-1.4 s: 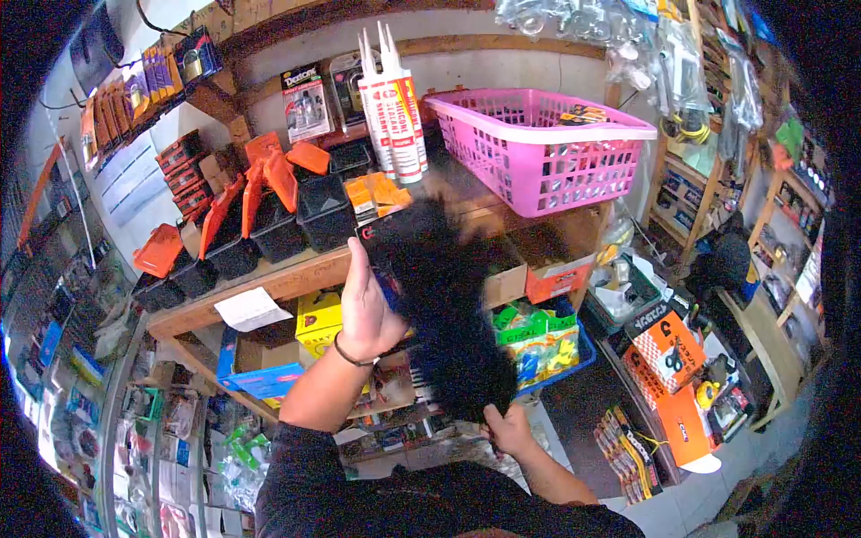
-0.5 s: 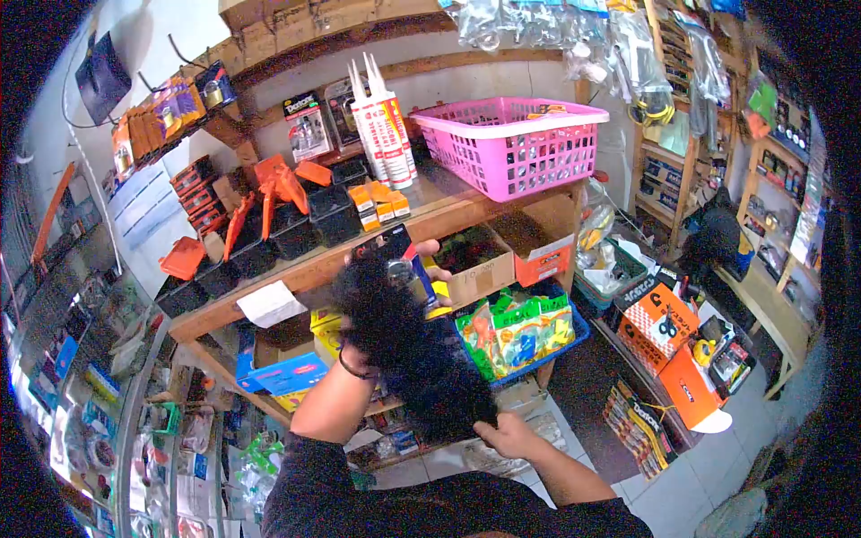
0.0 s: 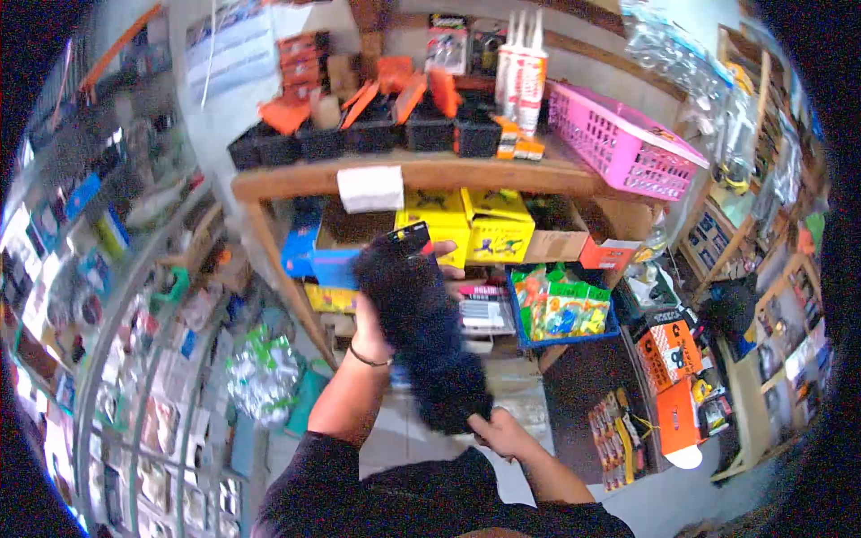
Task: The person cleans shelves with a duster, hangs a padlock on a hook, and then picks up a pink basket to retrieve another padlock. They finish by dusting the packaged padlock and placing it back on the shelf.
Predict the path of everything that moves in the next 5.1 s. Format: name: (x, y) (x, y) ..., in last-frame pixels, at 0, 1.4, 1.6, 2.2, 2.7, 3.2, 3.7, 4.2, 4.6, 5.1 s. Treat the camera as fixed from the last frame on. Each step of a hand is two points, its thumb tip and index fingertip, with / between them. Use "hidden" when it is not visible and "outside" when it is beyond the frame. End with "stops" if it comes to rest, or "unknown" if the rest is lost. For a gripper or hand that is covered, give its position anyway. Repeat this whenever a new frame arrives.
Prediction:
black and blue feather duster: (428, 343) (399, 406) (397, 410) (388, 408) (380, 403) (391, 397) (395, 391) (385, 403) (454, 345) (515, 319)
padlock in dark blue package: (408, 262) (317, 348) (322, 347) (308, 355) (300, 361) (292, 367) (302, 377) (330, 351) (386, 317) (477, 282)
left hand: (365, 247)/(426, 235) (282, 336)/(323, 316) (285, 335)/(331, 314) (266, 350)/(315, 325) (261, 355)/(307, 328) (261, 357)/(310, 334) (268, 360)/(309, 334) (292, 344)/(328, 322) (360, 303)/(404, 277) (441, 261)/(489, 244)
right hand: (475, 410)/(481, 424) (450, 452)/(462, 463) (446, 459)/(459, 468) (439, 460)/(451, 473) (427, 464)/(441, 477) (434, 463)/(446, 480) (423, 468)/(438, 480) (442, 450)/(457, 468) (490, 414)/(502, 431) (540, 395)/(547, 410)

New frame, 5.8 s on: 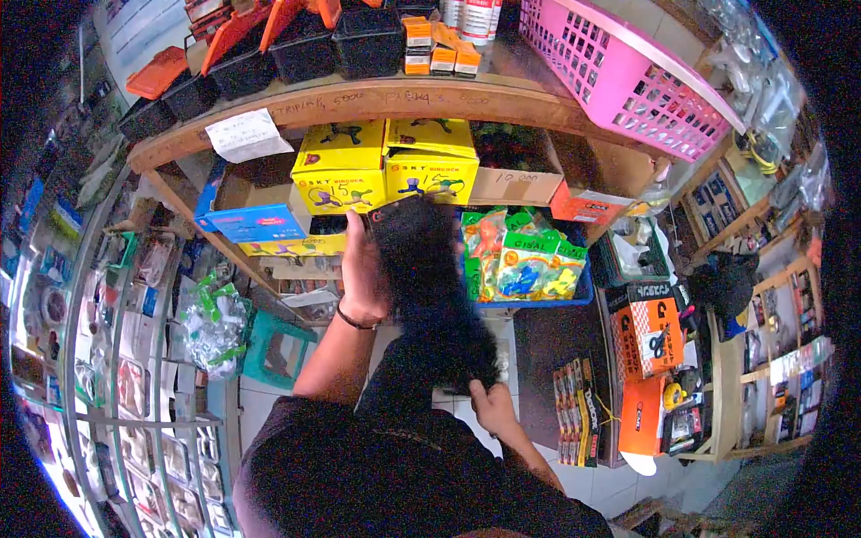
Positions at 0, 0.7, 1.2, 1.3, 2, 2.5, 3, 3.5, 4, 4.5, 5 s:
black and blue feather duster: (433, 293) (396, 310) (381, 314) (422, 284) (395, 307) (395, 316) (374, 329) (415, 303) (442, 299) (480, 313) (496, 305)
padlock in dark blue package: (383, 235) (389, 232) (365, 240) (342, 243) (380, 241) (394, 250) (381, 258) (416, 230) (424, 220) (417, 275) (415, 277)
left hand: (343, 207)/(432, 200) (330, 203)/(409, 189) (311, 215)/(387, 194) (302, 218)/(383, 194) (329, 219)/(395, 202) (346, 218)/(421, 205) (330, 229)/(404, 211) (351, 195)/(431, 182) (372, 194)/(451, 182) (371, 217)/(474, 211) (369, 224)/(480, 223)
right hand: (466, 384)/(472, 400) (446, 383)/(460, 399) (440, 381)/(450, 394) (441, 380)/(450, 394) (451, 379)/(459, 397) (456, 388)/(466, 403) (449, 401)/(460, 414) (464, 399)/(471, 426) (474, 401)/(481, 428) (485, 420)/(483, 440) (484, 419)/(480, 438)

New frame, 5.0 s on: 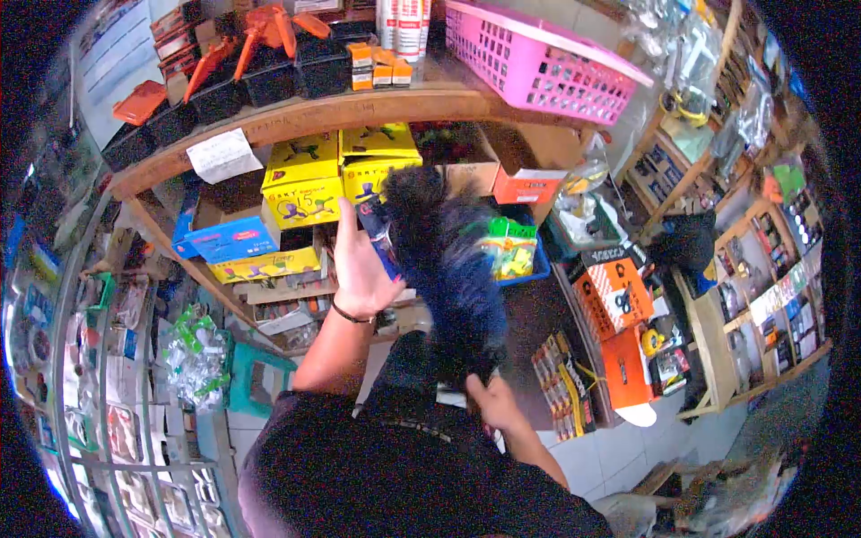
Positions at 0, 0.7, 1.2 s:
black and blue feather duster: (455, 273) (404, 299) (377, 316)
padlock in dark blue package: (378, 235) (405, 225) (376, 228)
left hand: (337, 196)/(423, 185) (332, 198)/(414, 186) (310, 205)/(393, 190)
right hand: (466, 379)/(468, 402) (453, 387)/(459, 401) (445, 382)/(455, 400)

